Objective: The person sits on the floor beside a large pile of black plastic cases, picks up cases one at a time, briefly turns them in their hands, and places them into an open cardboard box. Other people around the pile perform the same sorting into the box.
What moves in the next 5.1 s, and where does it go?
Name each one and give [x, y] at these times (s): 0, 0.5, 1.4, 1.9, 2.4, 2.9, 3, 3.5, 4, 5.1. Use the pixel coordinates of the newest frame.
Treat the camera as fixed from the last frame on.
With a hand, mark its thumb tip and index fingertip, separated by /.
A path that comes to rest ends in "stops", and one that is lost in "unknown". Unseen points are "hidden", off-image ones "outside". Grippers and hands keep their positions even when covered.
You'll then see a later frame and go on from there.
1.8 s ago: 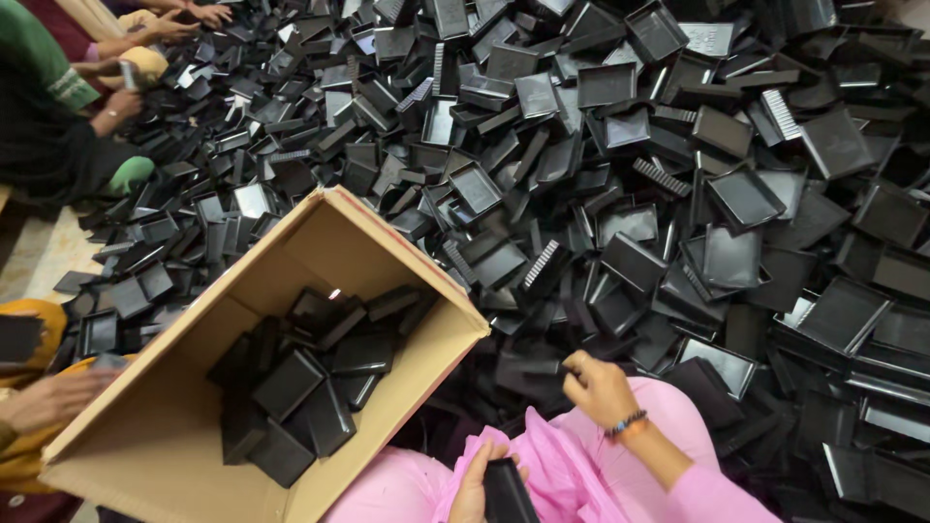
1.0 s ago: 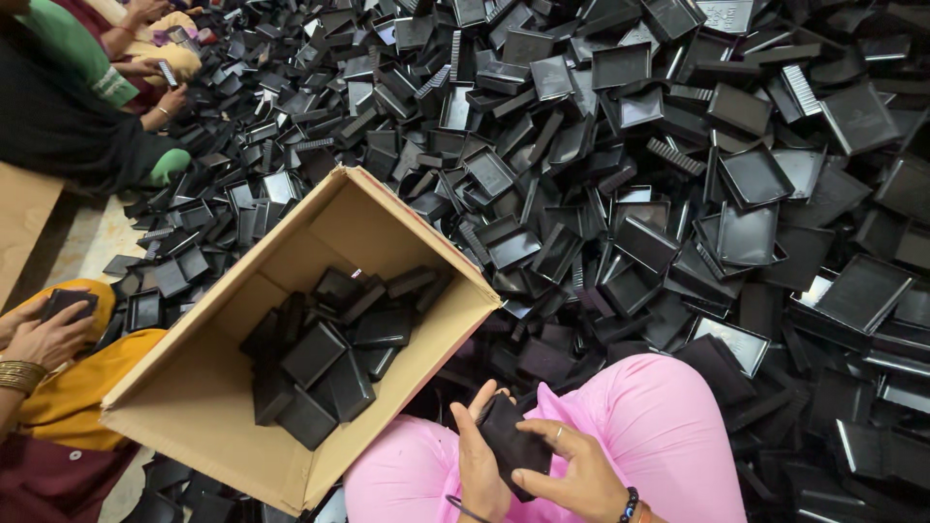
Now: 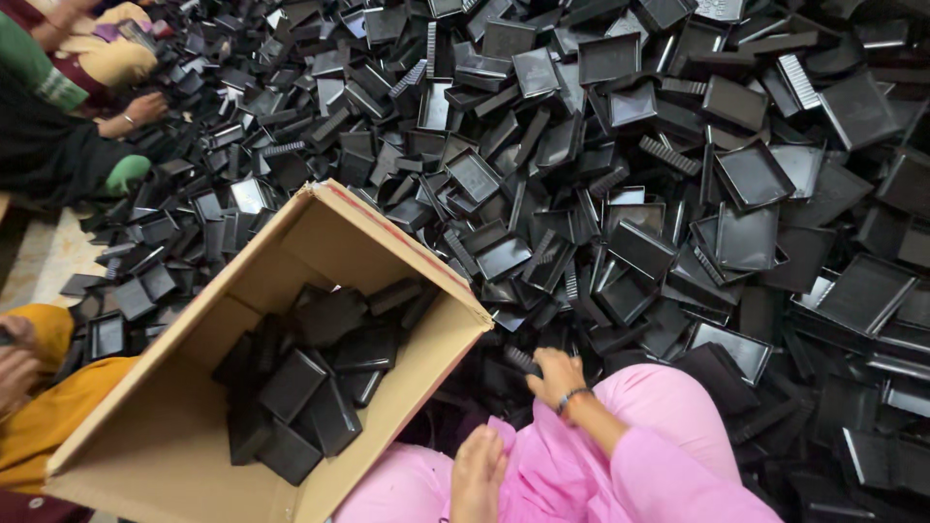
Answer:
black plastic case half: [522, 360] [476, 473] [487, 503] hidden hidden hidden hidden hidden hidden hidden
black plastic case: hidden [548, 342] [489, 459] [498, 471] [472, 468] [253, 347] hidden hidden hidden hidden
black plastic case half: hidden hidden hidden hidden hidden hidden hidden [494, 477] [513, 475] hidden
black plastic case: hidden hidden hidden hidden hidden hidden hidden [556, 299] [533, 449] [395, 415]
left hand: [483, 429]/[480, 418] [450, 436]/[453, 415] [457, 436]/[481, 435] [443, 442]/[473, 414] [463, 444]/[450, 400] [485, 416]/[513, 414] [489, 409]/[507, 410] [475, 429]/[468, 426] [512, 414]/[526, 417] [375, 414]/[387, 386]
right hand: [518, 378]/[521, 358] [520, 351]/[544, 348] [507, 492]/[495, 455] [504, 511]/[501, 461] [497, 471]/[495, 447] [567, 329]/[581, 320] [540, 397]/[543, 381] [529, 303]/[538, 315] [546, 503]/[548, 461] [499, 399]/[503, 387]

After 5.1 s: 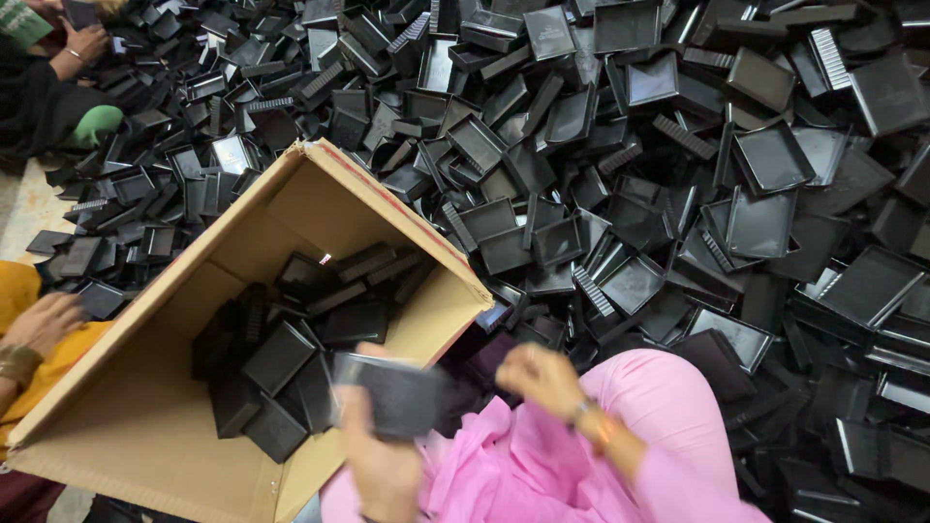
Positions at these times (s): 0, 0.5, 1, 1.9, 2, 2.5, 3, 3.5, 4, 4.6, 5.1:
black plastic case: [392, 395] [276, 434] stops
black plastic case half: hidden [497, 472] [500, 465] [503, 451] hidden hidden hidden hidden hidden hidden hidden
black plastic case: hidden hidden [535, 337] [519, 451] [512, 445] [404, 403] [337, 358] stops
black plastic case half: hidden hidden hidden hidden hidden hidden [517, 391] [456, 499] [498, 484] [495, 451] hidden
black plastic case: hidden hidden hidden hidden hidden hidden hidden hidden [522, 380] [510, 436] [495, 444]
left hand: [372, 395]/[384, 366] [509, 427]/[533, 414] [460, 409]/[494, 420] [473, 417]/[487, 384] [497, 419]/[482, 385] [367, 393]/[391, 364] [442, 409]/[466, 405] [454, 479]/[467, 451] [481, 432]/[491, 426] [444, 405]/[483, 381] [498, 429]/[481, 386]
right hand: [498, 380]/[502, 367] [516, 421]/[509, 412] [521, 365]/[524, 354] [507, 458]/[514, 414] [506, 457]/[512, 415] [497, 373]/[502, 361] [517, 358]/[518, 353] [417, 415]/[402, 410] [526, 397]/[529, 364] [514, 471]/[514, 403] [517, 456]/[504, 446]

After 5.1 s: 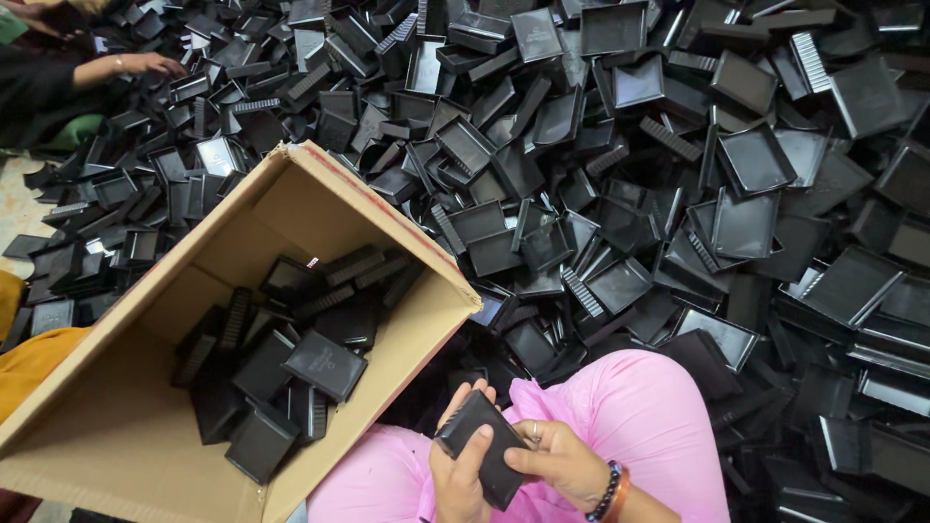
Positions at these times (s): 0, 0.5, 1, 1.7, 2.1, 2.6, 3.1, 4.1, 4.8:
black plastic case: [484, 446] [185, 370] stops
black plastic case half: [581, 292] [580, 288] [486, 407] [485, 412] hidden hidden hidden hidden hidden
black plastic case: hidden hidden [598, 268] [516, 412] [506, 422] [494, 428] [273, 381] stops
black plastic case half: hidden hidden hidden hidden hidden hidden [534, 286] [478, 439] [486, 463]
left hand: [487, 431]/[469, 388] [390, 376]/[432, 360] [482, 395]/[469, 367] [488, 383]/[499, 371] [435, 394]/[474, 363] [494, 414]/[472, 375] [352, 391]/[388, 362] [454, 404]/[450, 392] [457, 416]/[475, 407]
right hand: [505, 458]/[493, 448] [584, 305]/[596, 286] [568, 285]/[585, 267] [519, 449]/[523, 403] [513, 459]/[513, 409] [515, 460]/[510, 404] [545, 321]/[540, 275] [503, 432]/[507, 421] [604, 321]/[645, 268]

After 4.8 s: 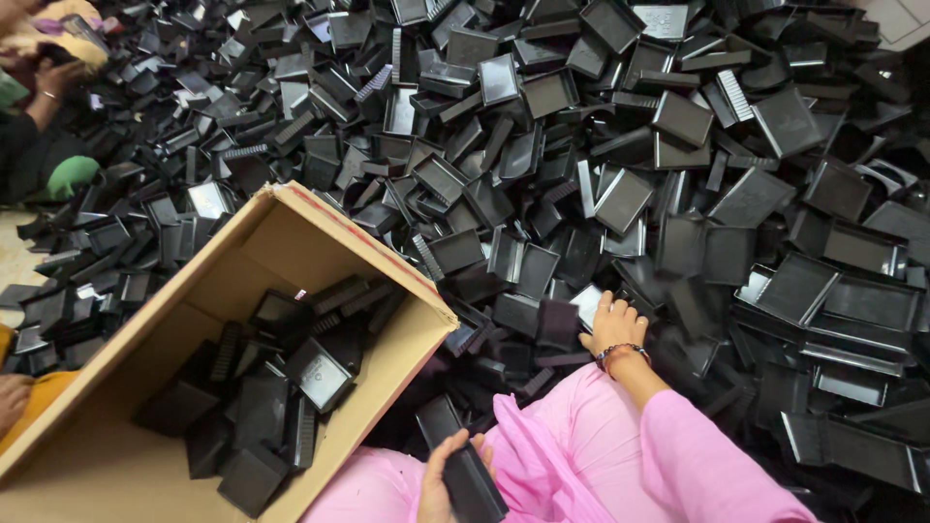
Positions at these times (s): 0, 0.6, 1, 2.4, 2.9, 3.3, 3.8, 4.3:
black plastic case half: [474, 484] [471, 452] [476, 461] [461, 484] [458, 468] hidden hidden hidden
black plastic case half: [589, 307] [506, 420] [509, 447] hidden hidden hidden hidden hidden
black plastic case: hidden hidden hidden [475, 347] [477, 426] [469, 460] [310, 393] hidden
black plastic case: hidden hidden hidden hidden hidden hidden [474, 330] [459, 385]
left hand: [444, 438]/[461, 429] [476, 416]/[484, 393] [499, 454]/[482, 407] [443, 425]/[461, 424] [419, 414]/[453, 395] [405, 420]/[453, 416] [281, 444]/[320, 406] [456, 368]/[474, 368]
right hand: [580, 336]/[613, 285] [507, 436]/[506, 385] [517, 476]/[500, 415] [466, 367]/[468, 351] [484, 471]/[483, 415] [487, 517]/[483, 449] [457, 369]/[464, 336] [470, 397]/[473, 389]

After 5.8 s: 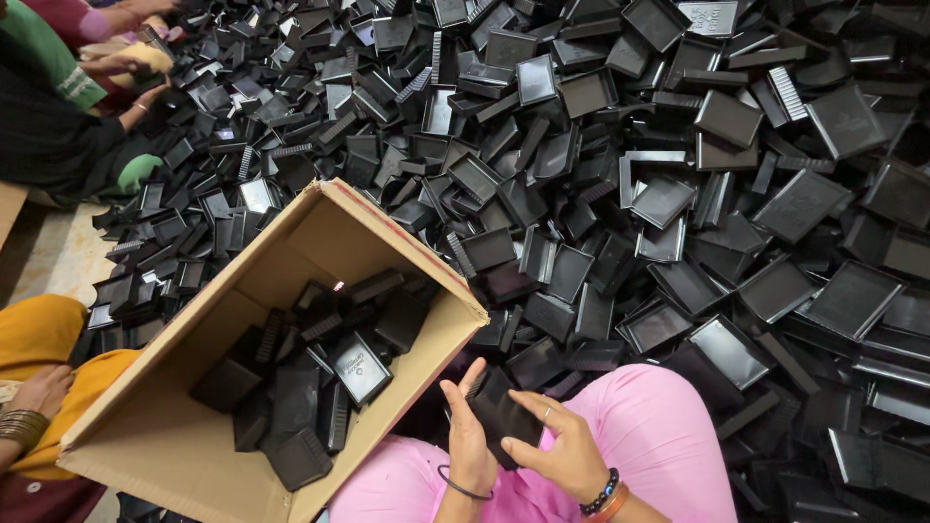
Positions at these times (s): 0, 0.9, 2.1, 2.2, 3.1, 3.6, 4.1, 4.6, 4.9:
black plastic case: [503, 415] [295, 383] hidden hidden hidden hidden hidden hidden hidden
black plastic case half: hidden [549, 314] [494, 456] [491, 456] hidden hidden hidden hidden hidden
black plastic case: hidden hidden [509, 411] [504, 433] [434, 407] [353, 392] stops
black plastic case half: hidden hidden hidden hidden hidden [503, 472] [480, 489] [504, 460] hidden
black plastic case: hidden hidden hidden hidden hidden hidden [502, 371] [523, 424] [515, 448]
left hand: [444, 385]/[484, 362] [416, 395]/[443, 381] [445, 403]/[487, 389] [443, 401]/[481, 387] [425, 401]/[398, 406] [474, 428]/[507, 437] [466, 446]/[470, 441] [460, 405]/[498, 395] [468, 409]/[491, 395]
right hand: [508, 446]/[514, 395] [531, 334]/[526, 332] [514, 441]/[512, 400] [508, 462]/[501, 418] [520, 422]/[513, 403] [523, 490]/[520, 466] [507, 391]/[506, 356] [519, 460]/[526, 410] [509, 481]/[513, 434]

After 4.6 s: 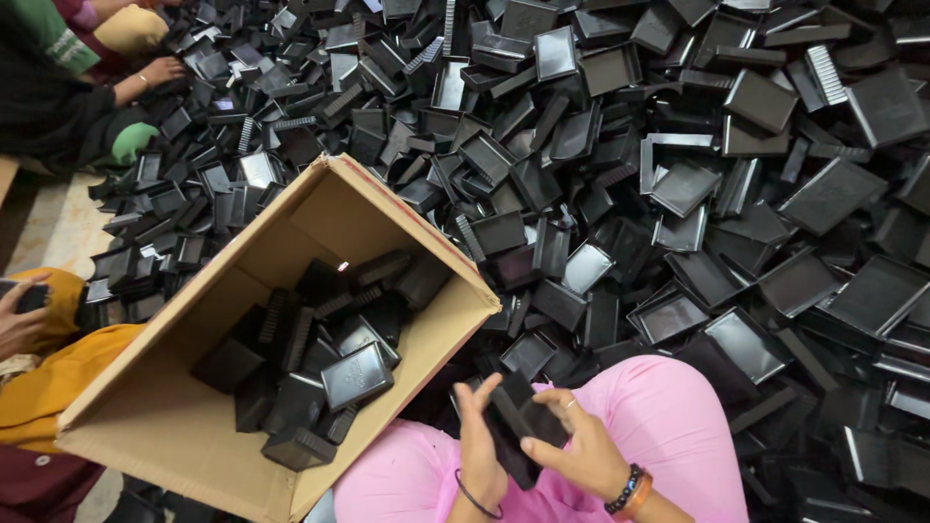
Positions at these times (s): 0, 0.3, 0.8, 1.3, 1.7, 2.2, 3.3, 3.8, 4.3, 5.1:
black plastic case: [529, 413] [520, 436] [388, 394] [292, 350] [292, 350] [292, 350] hidden hidden hidden hidden
black plastic case half: hidden hidden hidden [486, 421] [452, 479] [508, 453] hidden hidden hidden hidden
black plastic case: hidden hidden hidden hidden [475, 405] [528, 416] [296, 348] stops
black plastic case half: hidden hidden hidden hidden hidden hidden hidden [492, 450] [500, 478] hidden
black plastic case: hidden hidden hidden hidden hidden hidden hidden hidden [507, 410] [500, 440]
left hand: [465, 391]/[503, 382] [473, 396]/[496, 381] [369, 398]/[394, 371] [457, 416]/[505, 434] [441, 435]/[435, 418] [460, 403]/[500, 387] [375, 393]/[424, 374] [468, 402]/[454, 387] [479, 404]/[493, 404] [443, 401]/[494, 392]
right hand: [525, 449]/[533, 399] [514, 469]/[518, 422] [493, 394]/[497, 388] [494, 445]/[496, 439] [473, 397]/[486, 391] [527, 447]/[533, 418] [521, 356]/[533, 341] [477, 416]/[486, 422] [520, 407]/[516, 367] [518, 502]/[519, 431]

